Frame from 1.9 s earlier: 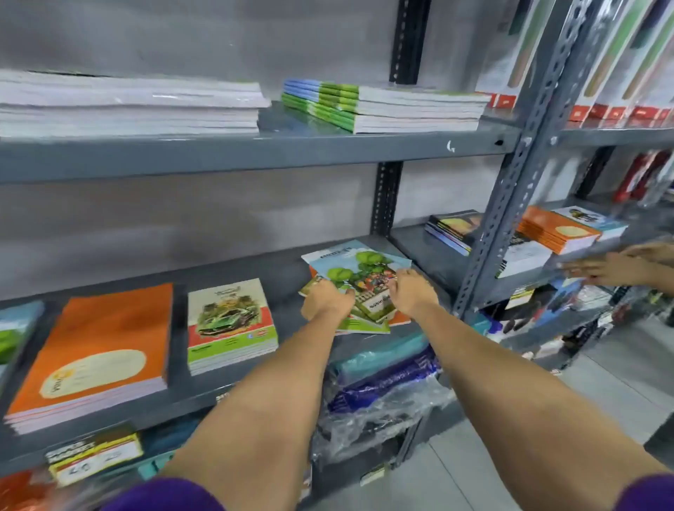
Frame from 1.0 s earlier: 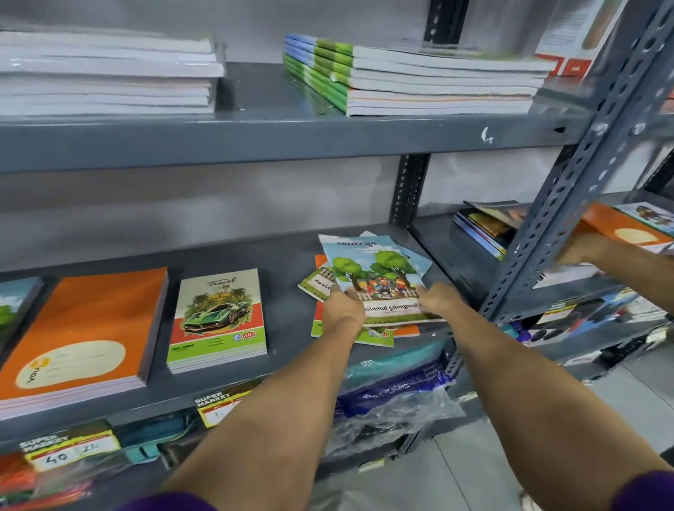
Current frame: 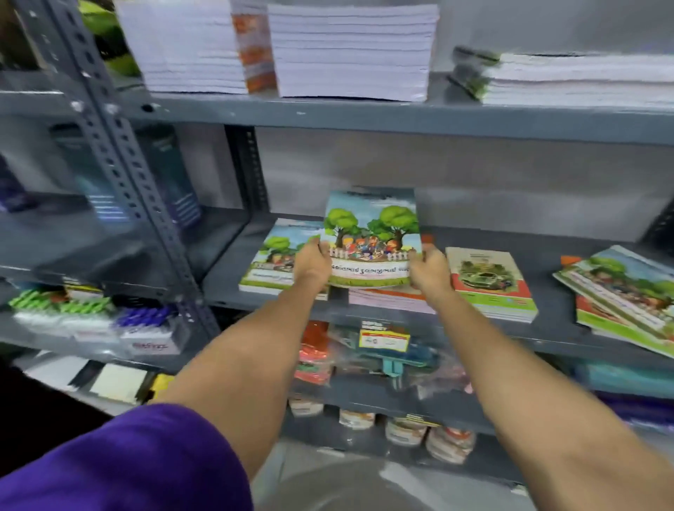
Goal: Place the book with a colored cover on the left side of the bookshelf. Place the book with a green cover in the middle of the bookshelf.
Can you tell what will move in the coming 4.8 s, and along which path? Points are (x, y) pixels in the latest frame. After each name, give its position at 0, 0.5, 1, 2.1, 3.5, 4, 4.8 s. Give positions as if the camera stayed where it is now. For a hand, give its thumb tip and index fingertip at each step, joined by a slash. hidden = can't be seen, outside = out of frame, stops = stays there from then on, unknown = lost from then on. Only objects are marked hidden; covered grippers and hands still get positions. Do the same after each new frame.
book with trees and children cover: (371, 238) (304, 273) (296, 270) (296, 270) hidden hidden hidden
book with trees and children cover: (630, 287) (630, 287) (630, 287) (608, 291) (302, 260) (294, 262) (294, 262)
small green book with car cover: (621, 321) (621, 321) (621, 321) (621, 321) (621, 321) (621, 321) (628, 309)
left hand: (315, 241)/(312, 247) (254, 277)/(246, 284) (325, 255)/(323, 259) (578, 263)/(561, 272) (256, 270)/(247, 273) (328, 248)/(322, 247) (589, 299)/(565, 298)
right hand: (402, 251)/(405, 255) (321, 285)/(335, 289) (406, 267)/(411, 276) outside (321, 273)/(336, 269) (405, 249)/(413, 255) (659, 326)/(670, 327)

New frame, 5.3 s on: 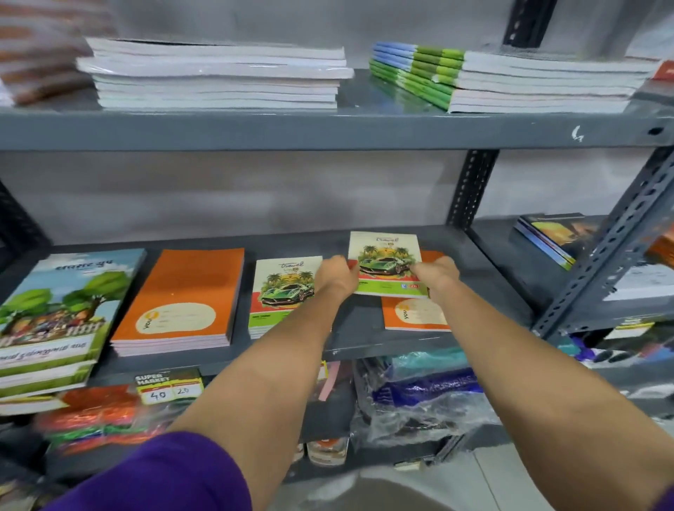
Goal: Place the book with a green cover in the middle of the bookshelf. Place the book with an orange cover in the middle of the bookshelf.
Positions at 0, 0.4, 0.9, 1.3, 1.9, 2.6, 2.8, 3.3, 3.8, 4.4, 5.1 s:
book with trees and children cover: (65, 311) (65, 311) (65, 311) (65, 311) (65, 311) (65, 311) (65, 311) (65, 311) (81, 311) (64, 310) (59, 313)
small green book with car cover: (386, 263) (298, 281) (293, 292) stops
orange notebook: (417, 297) (417, 297) (417, 297) (416, 286) (396, 264) (184, 286) (180, 295) stops
left hand: (357, 264)/(346, 273) (268, 287)/(259, 294) (286, 288)/(281, 286) (371, 299)/(369, 295) (356, 255)/(352, 263) (151, 291)/(143, 285) (148, 307)/(139, 306) (102, 300)/(92, 309) (9, 303)/outside (2, 304)/outside outside/(2, 304)
right hand: (411, 269)/(418, 274) (320, 280)/(339, 281) (351, 279)/(361, 287) (427, 309)/(455, 298) (428, 277)/(428, 282) (222, 290)/(232, 285) (215, 313)/(225, 315) (171, 303)/(186, 301) (82, 297)/(102, 312) (12, 313)/(99, 301) (25, 395)/(67, 311)

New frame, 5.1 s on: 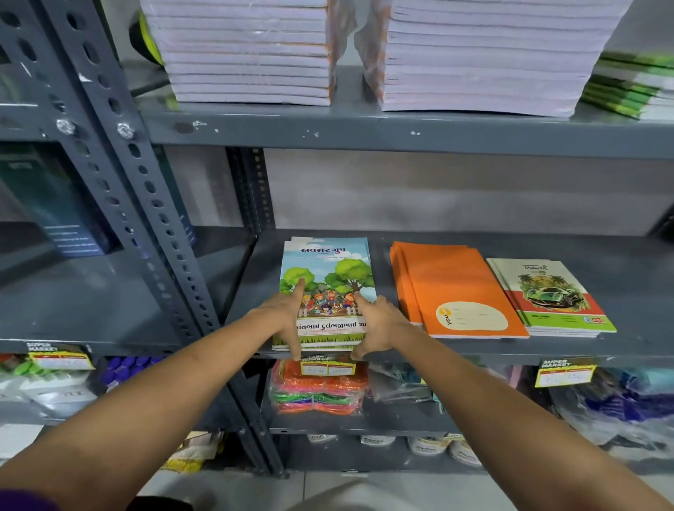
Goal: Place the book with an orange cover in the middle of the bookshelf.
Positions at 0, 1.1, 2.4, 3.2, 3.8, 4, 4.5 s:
left hand: (302, 360)/(304, 278) (303, 343)/(285, 286) (302, 342)/(287, 273) (296, 341)/(286, 285) (303, 339)/(288, 291) (313, 311)/(292, 289) (304, 288)/(293, 297)
right hand: (351, 359)/(355, 289) (349, 343)/(355, 289) (356, 345)/(362, 285) (357, 343)/(362, 290) (351, 349)/(363, 294) (340, 324)/(360, 285) (378, 289)/(378, 299)

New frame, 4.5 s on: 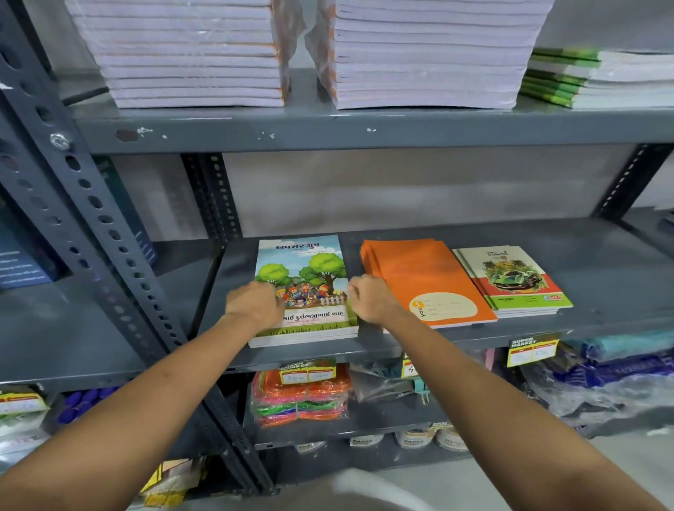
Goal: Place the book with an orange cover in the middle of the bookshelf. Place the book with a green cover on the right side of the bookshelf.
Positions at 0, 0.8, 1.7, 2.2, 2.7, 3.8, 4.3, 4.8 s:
orange notebook: (430, 281) (423, 277) (420, 275) (420, 275) (420, 274) (409, 276) stops
left hand: (278, 294)/(267, 305) (402, 270)/(390, 283) (407, 332)/(380, 266) (405, 335)/(380, 276) (414, 285)/(372, 282) (485, 281)/(478, 282) (524, 312)/(477, 269) (504, 318)/(479, 263)
right hand: (352, 288)/(353, 298) (438, 283)/(456, 287) (455, 332)/(433, 268) (453, 332)/(435, 269) (439, 280)/(448, 269) (538, 279)/(545, 288) (541, 311)/(525, 270) (545, 321)/(519, 270)

